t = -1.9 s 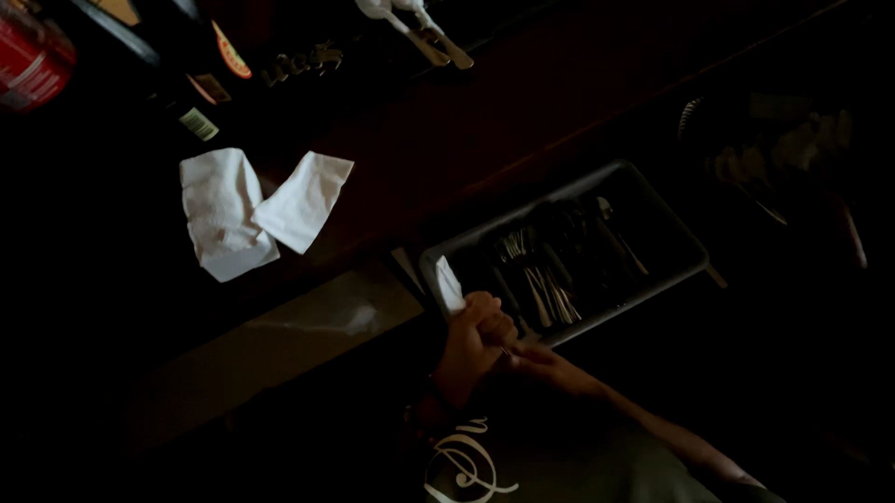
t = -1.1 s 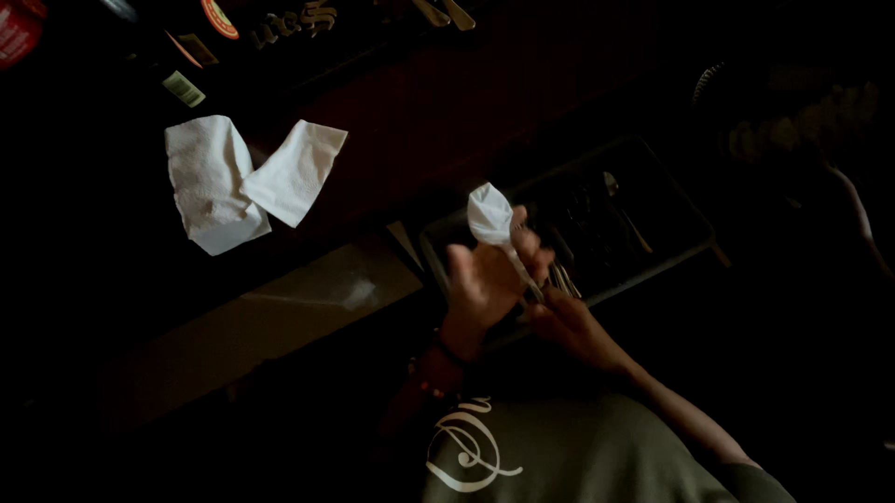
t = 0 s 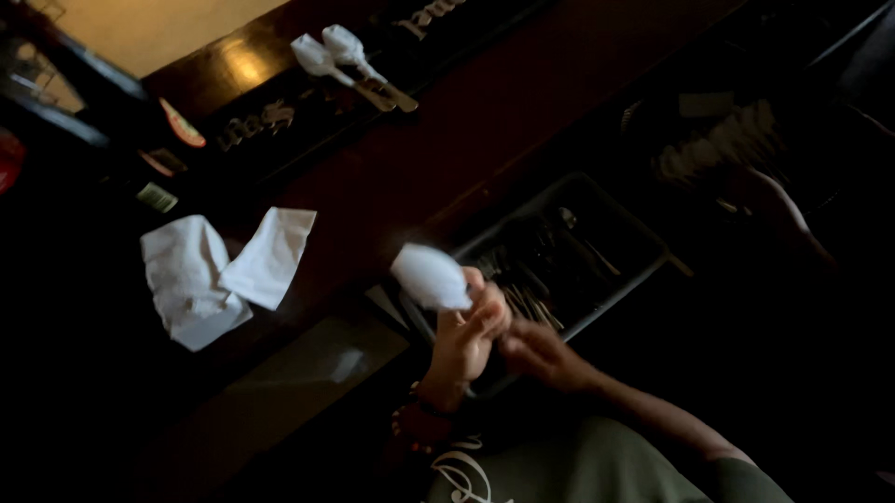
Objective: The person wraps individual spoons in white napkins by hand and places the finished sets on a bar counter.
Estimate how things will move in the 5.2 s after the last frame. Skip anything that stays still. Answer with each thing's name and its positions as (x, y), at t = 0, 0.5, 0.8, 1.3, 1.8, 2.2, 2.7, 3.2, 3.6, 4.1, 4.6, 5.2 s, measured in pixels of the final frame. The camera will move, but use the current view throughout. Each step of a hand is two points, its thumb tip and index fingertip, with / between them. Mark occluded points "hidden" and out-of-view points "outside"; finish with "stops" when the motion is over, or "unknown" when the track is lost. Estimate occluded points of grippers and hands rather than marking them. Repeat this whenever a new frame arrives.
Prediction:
napkin-wrapped spoon: (461, 298) (364, 252) (272, 181) (284, 94) stops
napkin-wrapped spoon: (343, 75) (343, 75) (343, 75) (343, 75) (343, 75) (343, 75) (343, 75) (343, 75) (321, 72) (299, 68) (300, 77) (300, 77)
napkin-wrapped spoon: (371, 71) (371, 71) (371, 71) (371, 71) (356, 67) (354, 67) (358, 63) (369, 65) (318, 69) (296, 62) stops
left hand: (496, 304)/(485, 286) (395, 241)/(397, 225) (322, 210)/(297, 188) (358, 204)/(350, 202) (358, 205)/(352, 207) (358, 207)/(352, 208) (361, 208)/(355, 210) (366, 209)/(360, 210) stops
right hand: (509, 340)/(500, 347) (445, 263)/(438, 254) (360, 193)/(362, 185) (333, 106)/(340, 110) (365, 85)/(375, 81) (353, 97)/(360, 93) (349, 82)/(359, 76) (383, 73)/(400, 68) (337, 73)/(352, 81) (307, 114)/(316, 100) (320, 91)/(335, 93) (325, 100)/(337, 94)

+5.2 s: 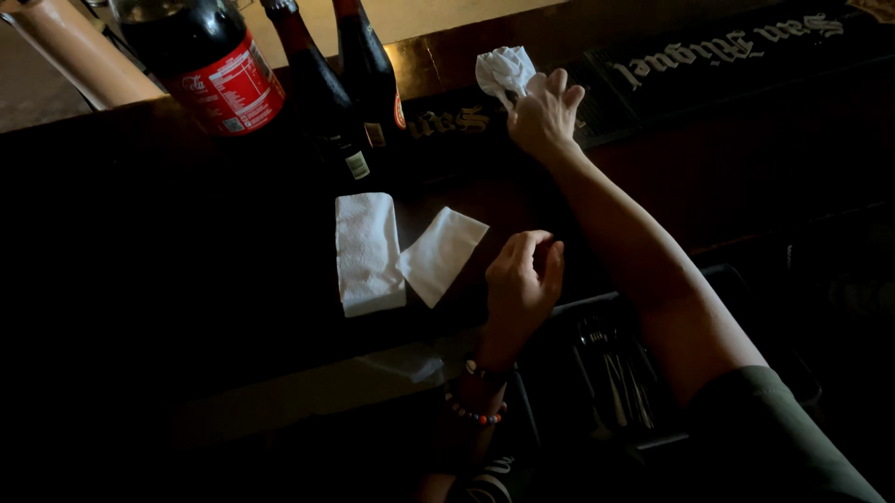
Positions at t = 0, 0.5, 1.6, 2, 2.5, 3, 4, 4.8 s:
white paper napkin: (442, 254) (442, 254) (529, 300) outside outside (728, 461) (704, 467) (814, 433)
white paper napkin: (442, 254) (442, 254) (527, 300) outside (704, 502) (719, 458) (691, 464) (791, 428)
left hand: (559, 242)/(549, 235) (556, 251)/(543, 237) (560, 352)/(553, 338) (732, 497)/(721, 494) (700, 473)/(697, 476) (686, 436)/(712, 441) (691, 465)/(689, 433) (777, 418)/(776, 389)
right hand: (517, 116)/(530, 115) (580, 259)/(595, 215) outside/(708, 481) outside outside (687, 476)/(693, 469) (713, 470)/(709, 474) (801, 435)/(810, 445)

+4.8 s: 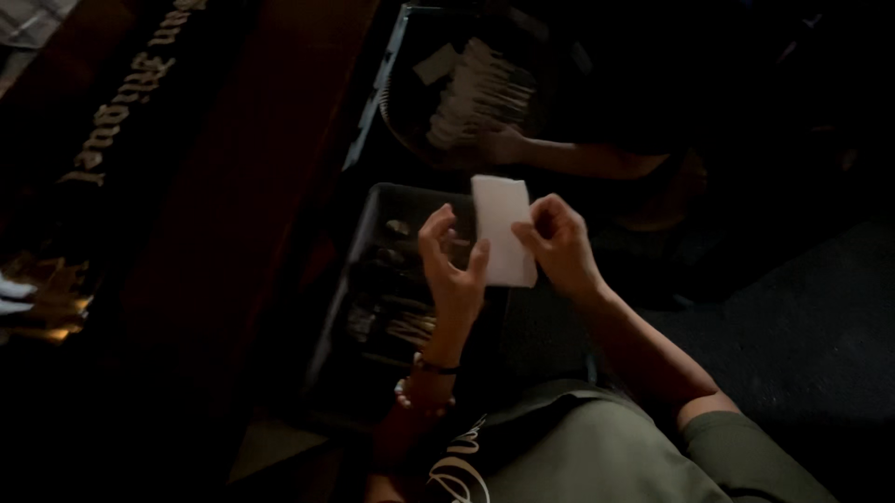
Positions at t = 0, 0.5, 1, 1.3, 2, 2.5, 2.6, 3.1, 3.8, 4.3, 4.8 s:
white paper napkin: (503, 231) (480, 235) (406, 273) (372, 300) (330, 308) (148, 263) (142, 243) (173, 228) (164, 265) (188, 252) (204, 203)
white paper napkin: (503, 231) (482, 234) (413, 267) (381, 292) (341, 298) (147, 262) (132, 254) (98, 288) (111, 336) stops
left hand: (483, 241)/(467, 220) (474, 249)/(479, 242) (403, 276)/(394, 261) (371, 301)/(374, 301) (355, 312)/(347, 303) (151, 249)/(109, 235) (130, 270)/(91, 258) (103, 303)/(68, 306) (157, 248)/(165, 238) (165, 244)/(175, 235) (161, 246)/(174, 247)
right hand: (516, 225)/(527, 225) (501, 259)/(502, 230) (427, 254)/(424, 254) (384, 265)/(384, 259) (352, 319)/(355, 315) (166, 223)/(165, 230) (171, 205)/(173, 211) (183, 188)/(188, 190) (185, 236)/(183, 238) (185, 233)/(191, 223) (225, 150)/(217, 132)

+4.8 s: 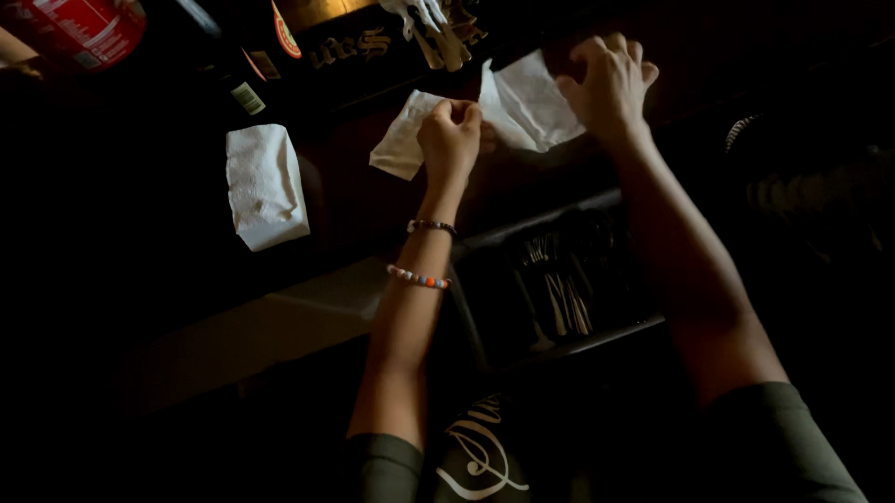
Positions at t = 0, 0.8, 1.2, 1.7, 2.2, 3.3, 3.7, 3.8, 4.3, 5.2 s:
white paper napkin: (531, 102) (511, 127) stops
white paper napkin: (407, 134) (422, 131) (379, 111) (377, 122) (372, 125) (443, 118) (443, 119) (445, 122) (505, 88) (509, 115)
left hand: (474, 107)/(476, 114) (403, 144)/(398, 142) (379, 136)/(370, 127) (377, 128)/(362, 131) (374, 126)/(358, 138) (441, 148)/(446, 143) (445, 148)/(449, 144) (447, 150)/(450, 144) (450, 128)/(449, 132) (456, 153)/(460, 137)
right hand: (564, 79)/(572, 64) (658, 105)/(697, 46) outside (591, 134)/(591, 99) (468, 175)/(474, 119) (464, 150)/(462, 140) (468, 152)/(464, 147) (466, 149)/(463, 139) (550, 62)/(556, 51) (556, 89)/(571, 67)

